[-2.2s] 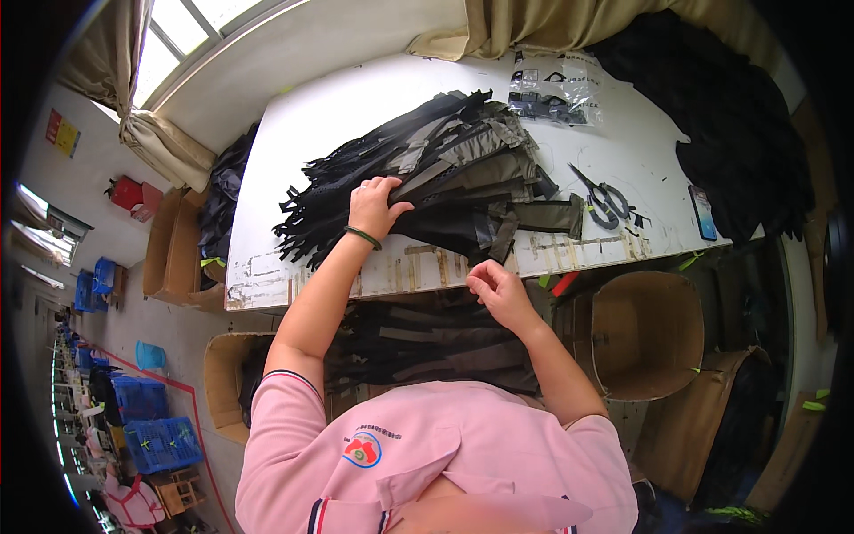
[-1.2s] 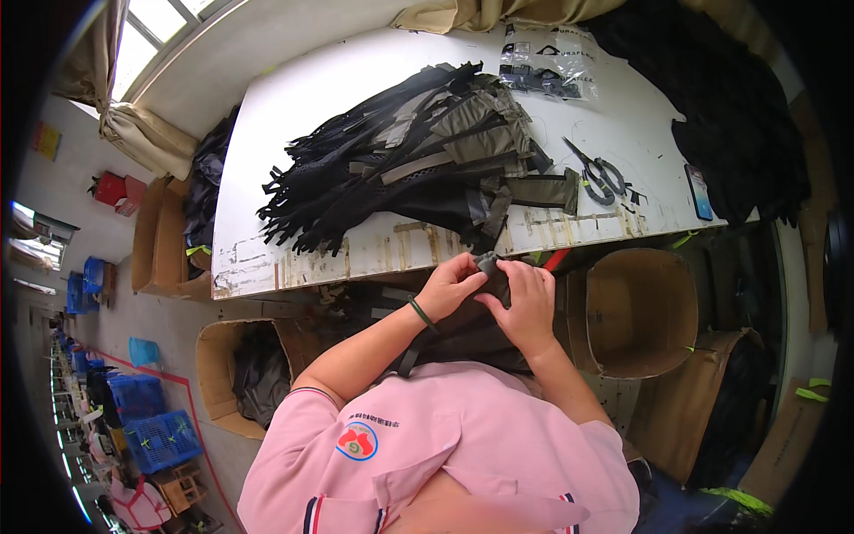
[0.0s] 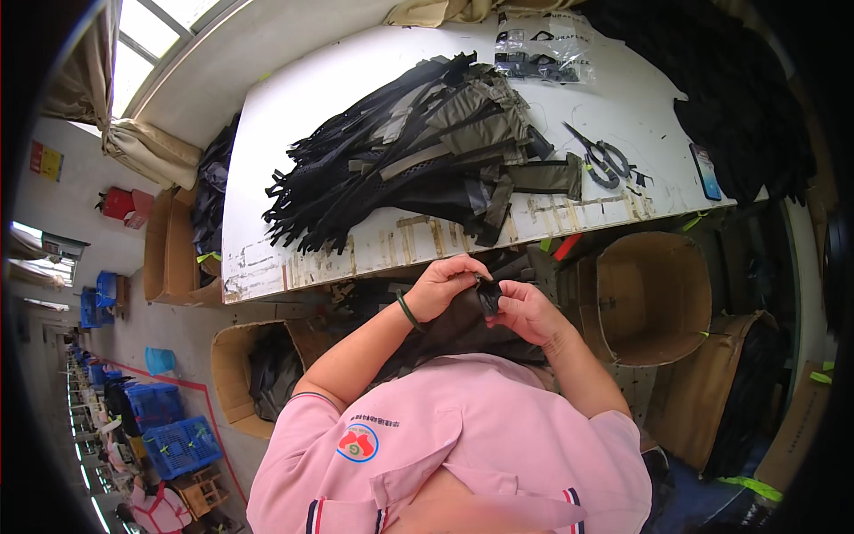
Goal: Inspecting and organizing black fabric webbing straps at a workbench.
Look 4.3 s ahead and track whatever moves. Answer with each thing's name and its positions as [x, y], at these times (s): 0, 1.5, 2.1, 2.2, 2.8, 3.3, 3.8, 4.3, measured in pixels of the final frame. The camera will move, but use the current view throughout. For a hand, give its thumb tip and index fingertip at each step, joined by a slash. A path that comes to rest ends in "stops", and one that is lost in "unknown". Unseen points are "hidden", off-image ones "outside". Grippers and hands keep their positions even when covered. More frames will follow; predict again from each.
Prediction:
olive and black mesh strap: [460, 318] [479, 337] stops
olive and black mesh strap: hidden [429, 197] [450, 264] [459, 267] [448, 293] [452, 295] [442, 302] [444, 301]
left hand: [478, 281]/[487, 279] [461, 355]/[463, 334] [479, 239]/[476, 237] [487, 246]/[481, 245] [489, 282]/[478, 276] [471, 260]/[476, 258] [477, 270]/[477, 270] [481, 306]/[484, 289]
right hand: [503, 300]/[492, 297] [535, 286]/[544, 269] [484, 248]/[500, 215] [491, 253]/[501, 223] [502, 243]/[509, 256] [494, 286]/[481, 281] [514, 254]/[513, 248] [486, 266]/[489, 270]

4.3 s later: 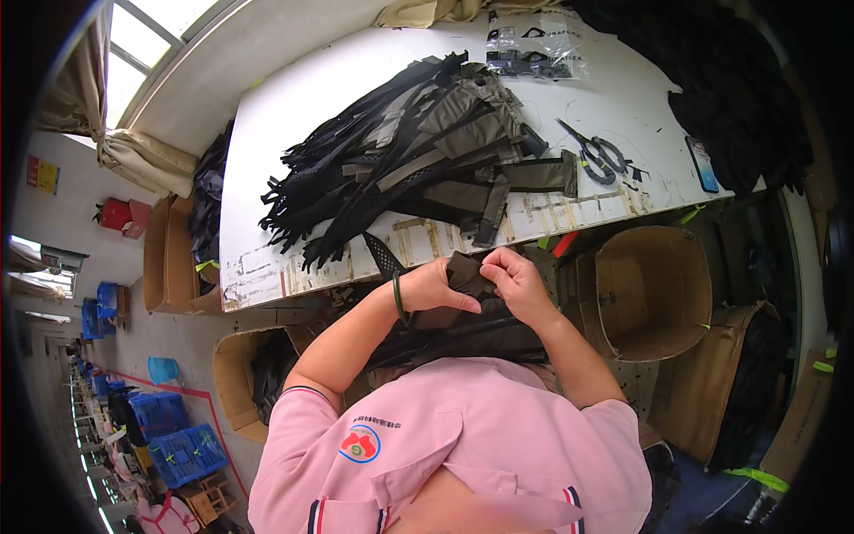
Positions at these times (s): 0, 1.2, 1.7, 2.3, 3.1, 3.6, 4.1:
olive and black mesh strap: [442, 304] [466, 340] [466, 340] [466, 340] [466, 340] [466, 340] hidden
olive and black mesh strap: hidden [432, 194] [435, 242] [447, 272] [441, 282] [455, 279] [462, 336]
left hand: [480, 308]/[482, 291] [390, 231]/[397, 196] [469, 210]/[465, 203] [484, 258]/[470, 251] [465, 244]/[471, 239] [475, 272]/[466, 280] [440, 200]/[425, 180]
right hand: [484, 267]/[487, 271] [504, 149]/[515, 139] [482, 214]/[497, 201] [499, 216]/[506, 224] [486, 263]/[485, 258] [499, 254]/[505, 236] [534, 339]/[540, 332]

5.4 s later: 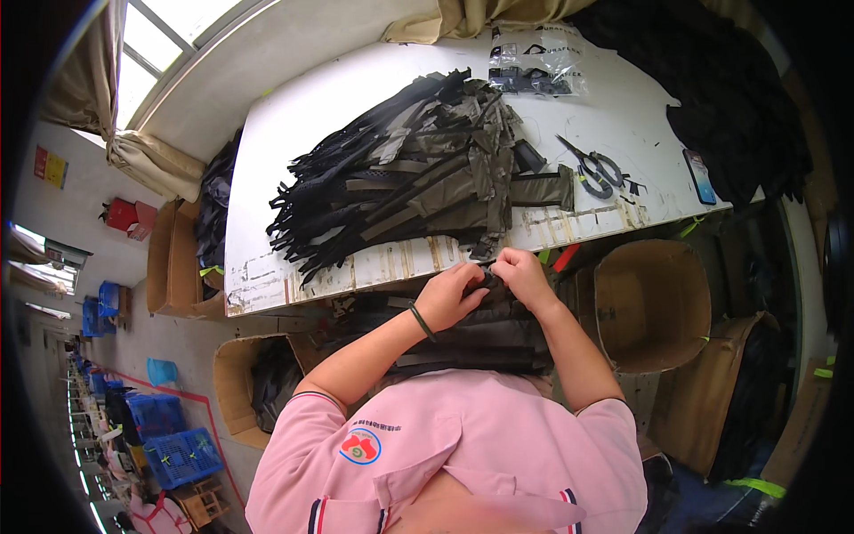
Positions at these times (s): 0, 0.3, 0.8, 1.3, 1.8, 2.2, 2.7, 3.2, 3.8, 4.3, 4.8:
olive and black mesh strap: [460, 304] [469, 308] [454, 306] [445, 312] [455, 298] [448, 347] [461, 355] stops
olive and black mesh strap: hidden hidden hidden hidden hidden [417, 227] [427, 219] [440, 288] [455, 298] stops
left hand: [485, 293]/[479, 282] [485, 298]/[477, 290] [468, 279]/[478, 276] [481, 289]/[472, 291] [476, 319]/[479, 307] [395, 367]/[389, 352] [453, 199]/[441, 191] [481, 270]/[465, 259] [489, 280]/[478, 273] [473, 279]/[480, 274] [485, 287]/[488, 271]
right hand: [494, 266]/[499, 275] [490, 271]/[497, 285] [492, 284]/[484, 285] [520, 266]/[524, 258] [507, 262]/[512, 256] [536, 343]/[542, 333] [521, 268]/[539, 249] [499, 248]/[486, 232] [497, 258]/[500, 255] [498, 265]/[491, 268] [496, 275]/[499, 272]

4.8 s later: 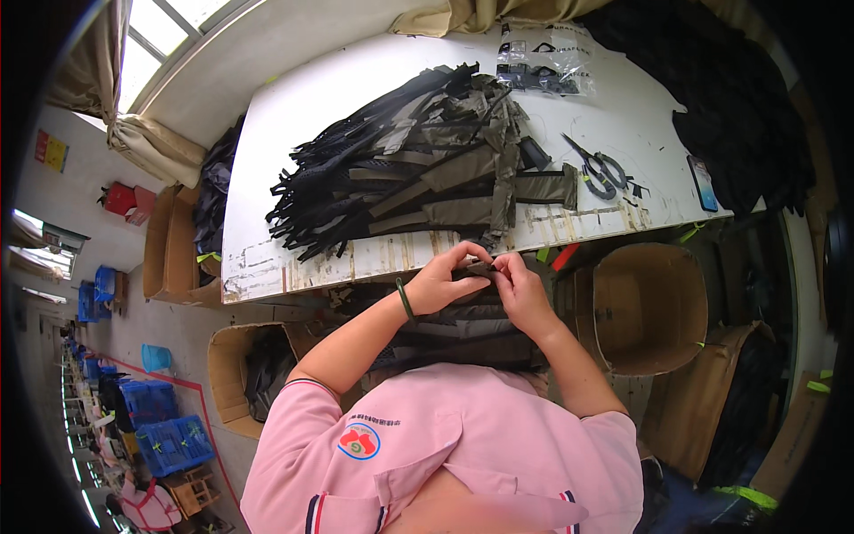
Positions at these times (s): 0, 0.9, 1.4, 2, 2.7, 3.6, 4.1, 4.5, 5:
olive and black mesh strap: [451, 294] [450, 307] [456, 351] [461, 348] [461, 348] [461, 348] [461, 348] hidden hidden
olive and black mesh strap: [427, 184] [427, 184] [427, 184] [465, 244] [445, 300] [444, 305] [450, 303] [451, 339] [454, 346]
left hand: [486, 282]/[489, 266] [481, 309]/[480, 303] [436, 271]/[429, 254] [476, 244]/[484, 223] [487, 295]/[477, 288] [480, 281]/[480, 269] [477, 291]/[476, 295] [393, 360]/[391, 345] [388, 144]/[384, 141]
right hand: [497, 270]/[500, 268] [479, 268]/[491, 264] [529, 323]/[541, 323] [505, 235]/[537, 207] [511, 247]/[516, 258] [498, 273]/[500, 266] [493, 273]/[494, 263] [527, 333]/[531, 328] [528, 336]/[529, 330]

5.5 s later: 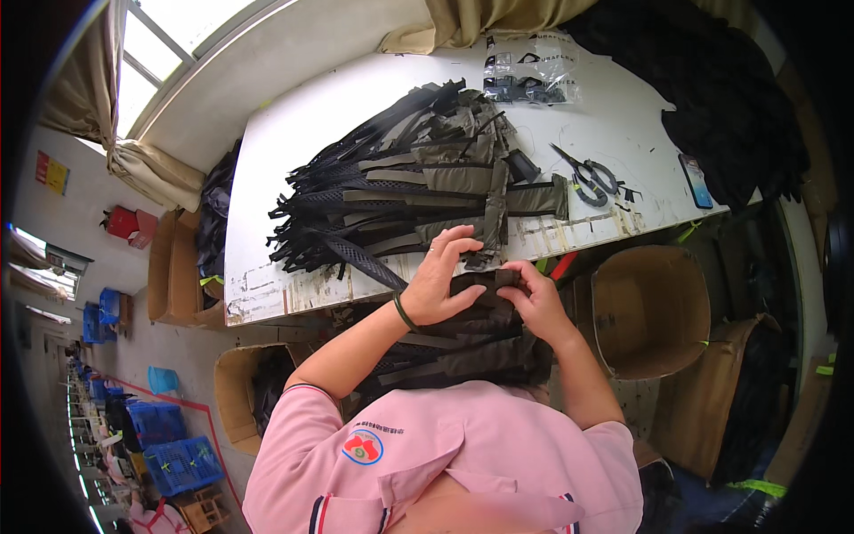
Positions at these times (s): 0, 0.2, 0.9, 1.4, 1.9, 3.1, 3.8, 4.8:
olive and black mesh strap: [434, 291] [454, 300] [456, 322] [454, 311] [448, 310] [454, 344] stops
olive and black mesh strap: hidden hidden hidden hidden [425, 236] [427, 234] [444, 282] [439, 304]
left hand: [482, 288]/[480, 254] [494, 284]/[487, 278] [495, 314]/[480, 311] [469, 286]/[475, 280] [479, 295]/[476, 288] [458, 238]/[451, 221] [474, 270]/[465, 257] [462, 278]/[465, 271]
right hand: [504, 290]/[505, 271] [504, 286]/[519, 257] [506, 266]/[517, 274] [489, 310]/[482, 305] [496, 287]/[499, 281] [531, 323]/[534, 307] [485, 254]/[495, 232] [480, 290]/[472, 290]

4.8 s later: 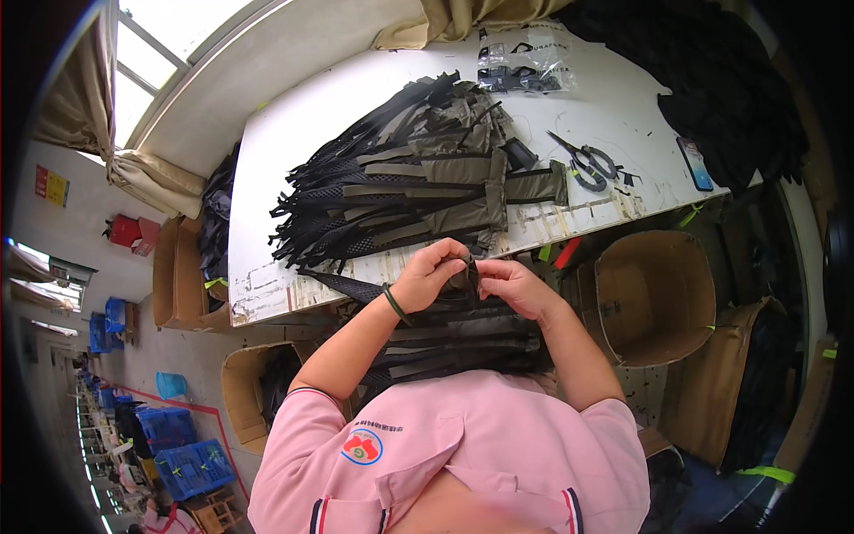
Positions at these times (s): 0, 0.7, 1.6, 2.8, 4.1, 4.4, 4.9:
olive and black mesh strap: [440, 294] [433, 308] [458, 347] stops
olive and black mesh strap: [430, 224] [430, 224] [430, 224] [445, 285] [438, 295] [439, 300] [433, 307]
left hand: [463, 267]/[466, 260] [470, 264]/[474, 272] [427, 342]/[416, 327] [480, 271]/[466, 267] [468, 264]/[470, 271] [469, 269]/[469, 280] [467, 298]/[470, 281]
right hand: [482, 279]/[474, 279] [484, 268]/[487, 258] [531, 346]/[531, 337] [493, 243]/[497, 242] [490, 262]/[497, 258] [530, 234]/[530, 242] [534, 225]/[533, 251]

